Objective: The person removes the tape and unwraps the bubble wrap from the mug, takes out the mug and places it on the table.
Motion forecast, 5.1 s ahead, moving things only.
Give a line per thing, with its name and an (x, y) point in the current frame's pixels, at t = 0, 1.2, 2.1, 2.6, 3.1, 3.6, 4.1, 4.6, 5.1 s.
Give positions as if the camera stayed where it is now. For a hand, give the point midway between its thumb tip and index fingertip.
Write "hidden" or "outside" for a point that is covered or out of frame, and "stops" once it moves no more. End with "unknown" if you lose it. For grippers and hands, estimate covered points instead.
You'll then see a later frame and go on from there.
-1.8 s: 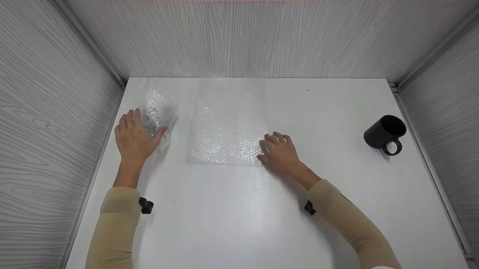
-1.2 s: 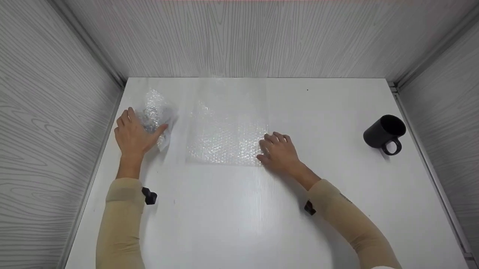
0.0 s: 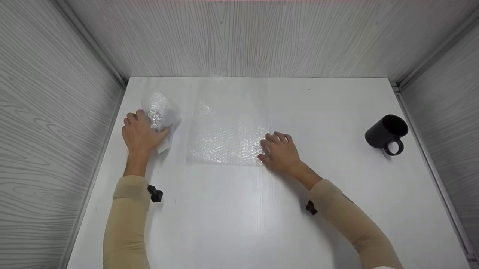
bubble-wrapped mug: (158, 120) (180, 122) (210, 140) (236, 152) (255, 162) (267, 167) (270, 168) (268, 168) (266, 168)
left hand: (154, 118) (171, 118) (203, 133) (229, 146) (249, 158) (260, 164) (263, 165) (258, 162) (251, 165)
right hand: (257, 146) (258, 146) (258, 142) (270, 144) (281, 153) (282, 156) (281, 157) (281, 158) (279, 160)

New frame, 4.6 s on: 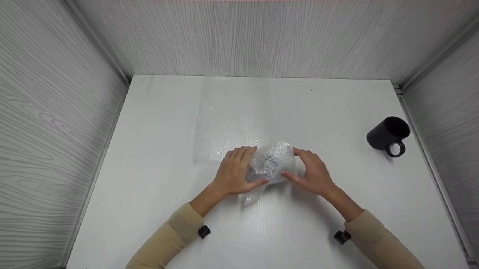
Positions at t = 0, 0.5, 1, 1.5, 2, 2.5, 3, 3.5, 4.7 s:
left hand: (259, 161) (252, 164) (252, 166) (252, 166) (253, 169) (256, 166) stops
right hand: (283, 158) (280, 160) (279, 159) (281, 154) (280, 149) (280, 147) (263, 166) stops

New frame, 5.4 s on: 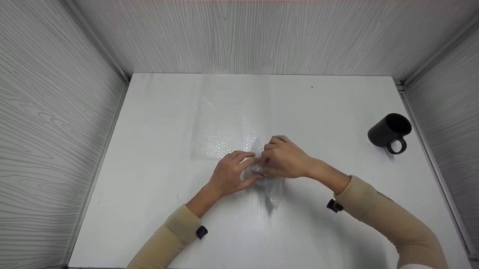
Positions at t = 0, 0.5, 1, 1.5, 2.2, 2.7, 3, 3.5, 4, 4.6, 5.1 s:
right hand: (258, 165) (258, 167) (259, 168) (263, 168) (268, 165) (273, 164) (276, 165) (283, 167) (293, 170) (301, 176) (307, 174)

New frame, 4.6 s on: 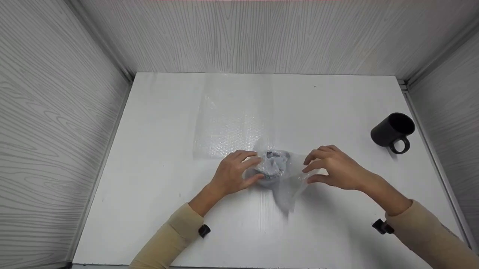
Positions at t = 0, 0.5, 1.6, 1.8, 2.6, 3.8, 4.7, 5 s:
right hand: (303, 175) (309, 173) (312, 172) (313, 172) (321, 169) (312, 162) (283, 164) (279, 164)

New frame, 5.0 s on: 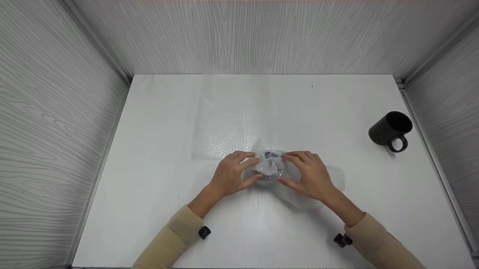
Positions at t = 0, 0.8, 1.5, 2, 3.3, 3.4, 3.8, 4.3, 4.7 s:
left hand: (258, 164) (259, 164) (259, 164) (263, 165) (260, 163) (259, 163) (256, 162) (251, 158) (246, 154)

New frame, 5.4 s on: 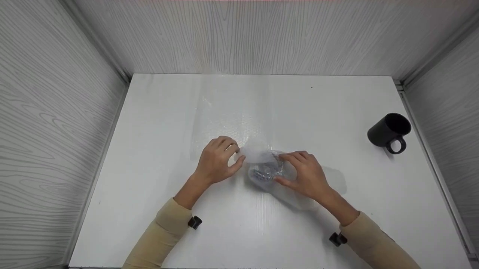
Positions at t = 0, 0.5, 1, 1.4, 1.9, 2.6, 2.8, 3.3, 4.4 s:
left hand: (237, 150) (232, 148) (229, 147) (226, 146) (224, 146) (216, 149) (216, 149) (215, 149) (247, 151)

